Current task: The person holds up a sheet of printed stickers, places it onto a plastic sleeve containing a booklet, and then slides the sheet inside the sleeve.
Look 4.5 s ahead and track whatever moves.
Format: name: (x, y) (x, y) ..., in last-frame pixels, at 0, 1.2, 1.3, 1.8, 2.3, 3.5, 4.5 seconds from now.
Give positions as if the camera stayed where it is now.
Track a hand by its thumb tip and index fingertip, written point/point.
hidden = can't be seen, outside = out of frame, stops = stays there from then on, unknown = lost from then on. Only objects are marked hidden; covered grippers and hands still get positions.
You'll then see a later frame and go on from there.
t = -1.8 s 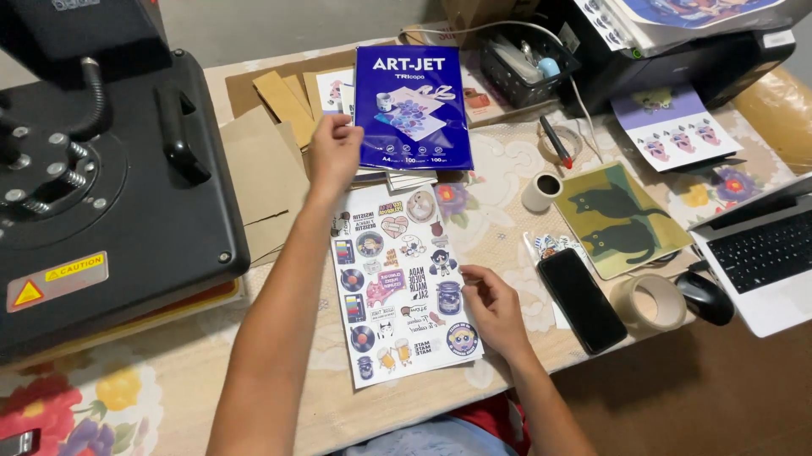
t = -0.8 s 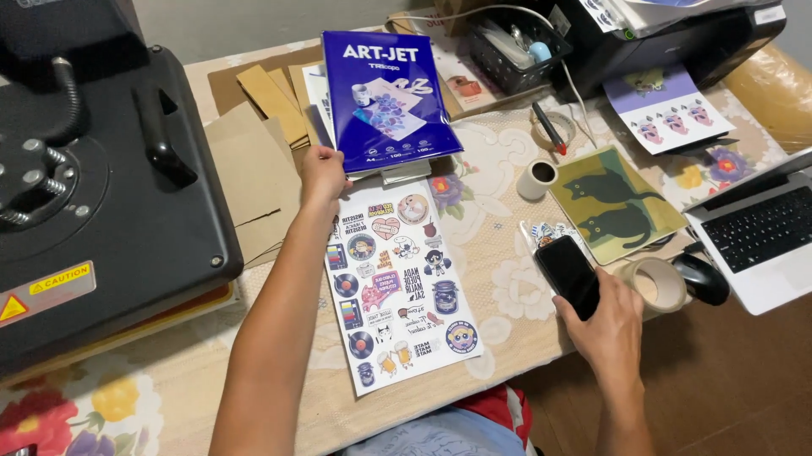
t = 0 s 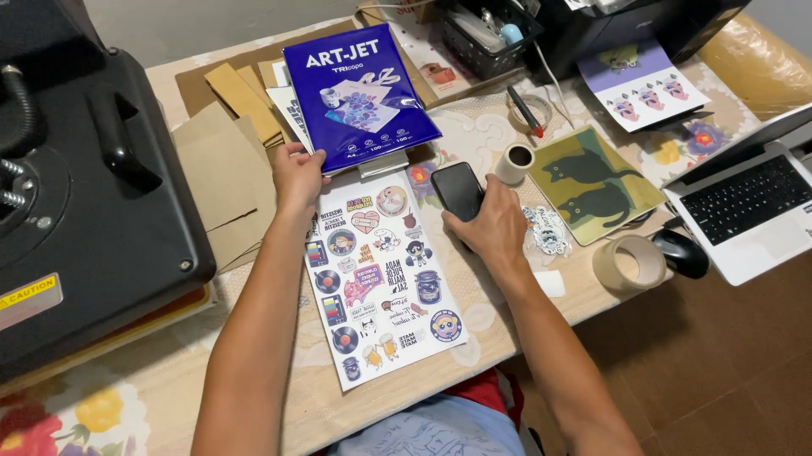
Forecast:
printed sticker sheet: (383, 279) (383, 279) (383, 279) (383, 279) (383, 279) (367, 283) (396, 289)
light blue Sublistick pack in plastic sleeve: hidden hidden hidden hidden (125, 417) (196, 420) (301, 393)
left hand: (319, 153)/(299, 149) (333, 157)/(304, 135) (331, 155)/(299, 135) (333, 155)/(291, 137) (389, 291)/(381, 276) (154, 418)/(122, 445) (271, 367)/(234, 385)
right hand: (443, 217)/(489, 179) (445, 234)/(491, 181) (443, 224)/(488, 173) (449, 217)/(489, 175) (424, 233)/(440, 199) (372, 373)/(367, 364) (377, 424)/(374, 386)

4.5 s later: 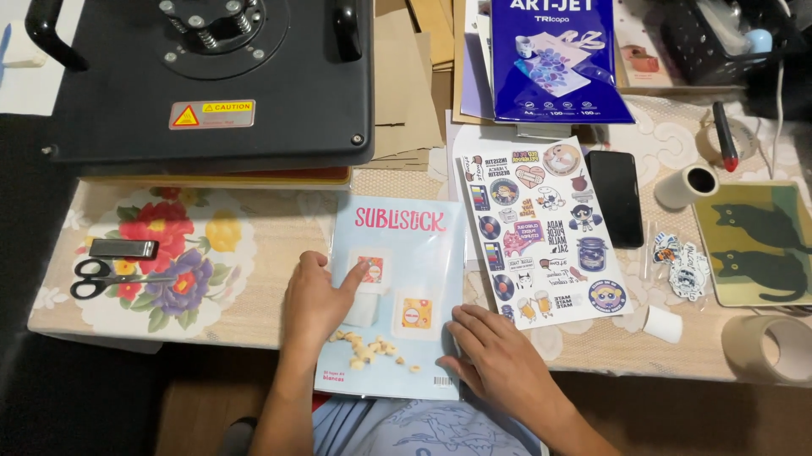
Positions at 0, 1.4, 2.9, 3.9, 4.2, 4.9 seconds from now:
light blue Sublistick pack in plastic sleeve: (393, 298) (402, 311) (473, 286) (463, 243) (449, 258) (495, 241)
left hand: (366, 265)/(325, 266) (365, 274)/(330, 276) (439, 327)/(490, 298) (360, 310)/(388, 278) (360, 316)/(386, 279) (406, 275)/(420, 270)
right hand: (439, 360)/(450, 326) (451, 405)/(427, 376) (581, 323)/(543, 317) (561, 284)/(556, 278) (551, 291)/(535, 286) (589, 291)/(579, 264)

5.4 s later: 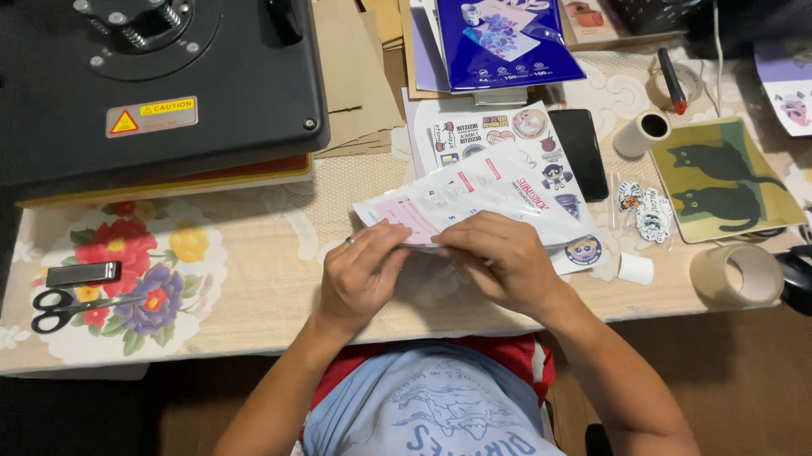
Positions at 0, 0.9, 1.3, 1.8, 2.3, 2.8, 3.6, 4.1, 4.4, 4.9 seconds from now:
light blue Sublistick pack in plastic sleeve: (469, 206) (460, 220) (460, 222) (463, 222) (462, 229) (455, 236) (471, 236) (462, 246) (464, 244) (455, 240)
left hand: (408, 247)/(413, 236) (413, 309)/(409, 307) (403, 300)/(402, 302) (402, 292)/(400, 296) (355, 233)/(334, 229) (359, 242)/(359, 220) (379, 210)/(397, 193) (395, 216)/(410, 197) (396, 213)/(402, 191) (428, 222)/(385, 197)
right hand: (440, 250)/(431, 245) (418, 309)/(420, 297) (417, 305)/(415, 294) (414, 306)/(416, 293) (430, 308)/(422, 298) (402, 285)/(401, 256) (391, 221)/(399, 172) (408, 190)/(409, 176) (410, 190)/(413, 187) (398, 189)/(403, 182)

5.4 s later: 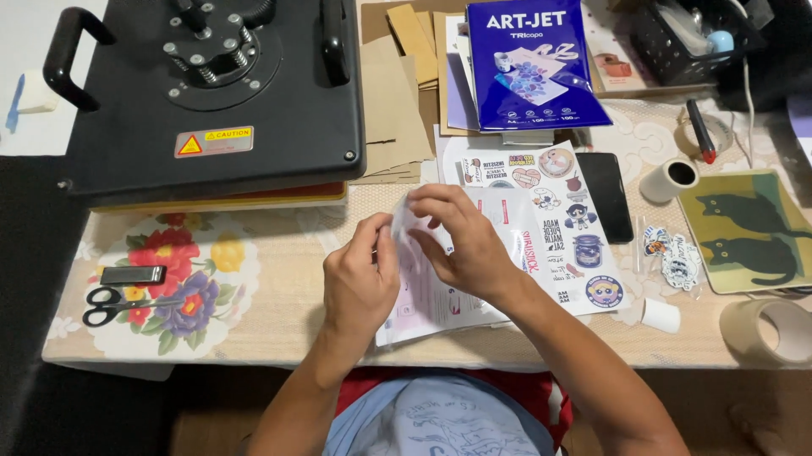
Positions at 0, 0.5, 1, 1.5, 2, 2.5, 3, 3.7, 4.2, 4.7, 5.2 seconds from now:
light blue Sublistick pack in plastic sleeve: (457, 269) (441, 287) (457, 290) (478, 279) (493, 270) (563, 251) (436, 279) (409, 261) (407, 233) (425, 224) (489, 277)
left hand: (383, 232)/(390, 221) (371, 222)/(367, 194) (484, 148)/(463, 91) (392, 210)/(409, 200) (467, 198)/(470, 185) (510, 172)/(496, 208) (470, 170)/(479, 171) (466, 176)/(481, 139) (356, 219)/(341, 179) (404, 259)/(408, 237) (492, 408)/(459, 312)
right hand: (411, 226)/(411, 199) (425, 228)/(424, 198) (479, 257)/(493, 205) (521, 240)/(540, 194) (532, 248)/(552, 202) (531, 262)/(559, 316) (460, 230)/(489, 225) (438, 214)/(427, 221) (420, 234)/(412, 229) (436, 223)/(431, 213) (537, 293)/(531, 270)

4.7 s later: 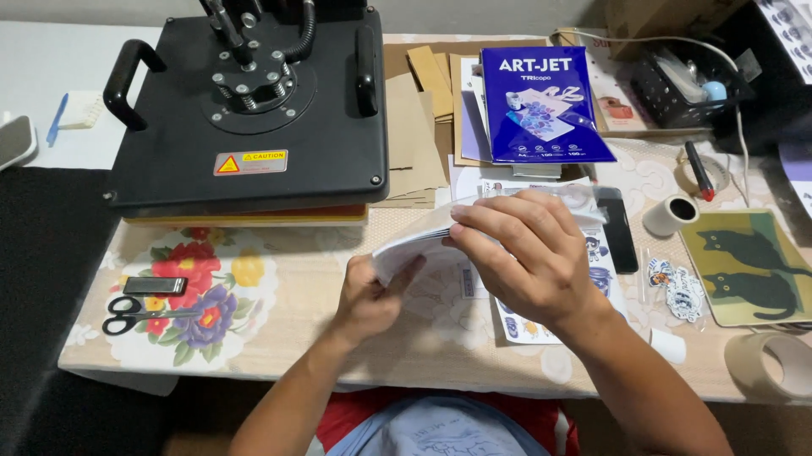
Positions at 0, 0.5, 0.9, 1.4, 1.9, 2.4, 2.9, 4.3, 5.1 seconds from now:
light blue Sublistick pack in plastic sleeve: (444, 241) (503, 292) (507, 302) (494, 297) (497, 290) (537, 322) (514, 345) (491, 344) (431, 319)
left hand: (420, 275)/(424, 254) (505, 419)/(474, 325) (471, 333)/(476, 259) (445, 245)/(443, 259) (450, 252)/(445, 259) (457, 269)/(441, 265) (458, 293)/(428, 264) (397, 339)/(406, 321) (358, 315)/(366, 302)
right hand: (459, 238)/(455, 229) (548, 309)/(544, 286) (562, 321)/(559, 301) (550, 299)/(546, 276) (557, 293)/(551, 274) (627, 345)/(628, 306) (616, 389)/(611, 353) (598, 380)/(594, 354) (533, 315)/(535, 309)

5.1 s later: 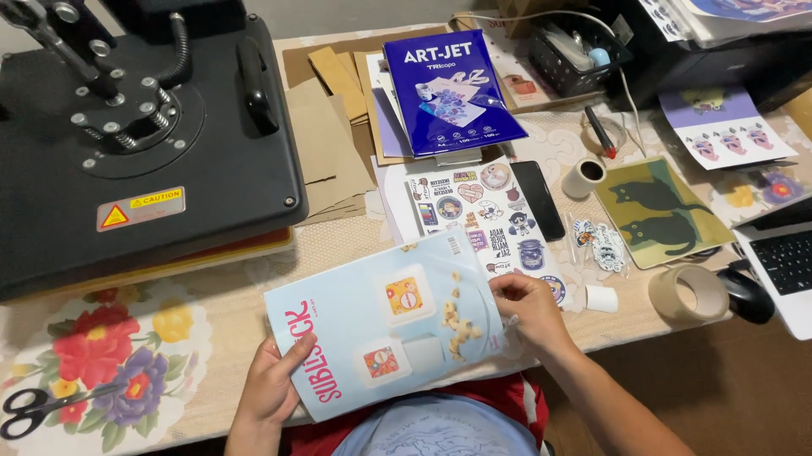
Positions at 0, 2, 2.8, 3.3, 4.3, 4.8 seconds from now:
light blue Sublistick pack in plastic sleeve: (387, 326) (424, 235) (422, 237) (423, 279) (445, 284) (444, 284)
left hand: (311, 339)/(318, 323) (354, 305)/(349, 251) (355, 313)/(315, 276) (354, 357)/(336, 349) (319, 405)/(327, 381) (325, 402)/(330, 390)
right hand: (484, 298)/(485, 291) (614, 230)/(635, 192) (615, 206)/(583, 203) (609, 203)/(619, 140) (638, 198)/(650, 185) (634, 203)/(646, 185)

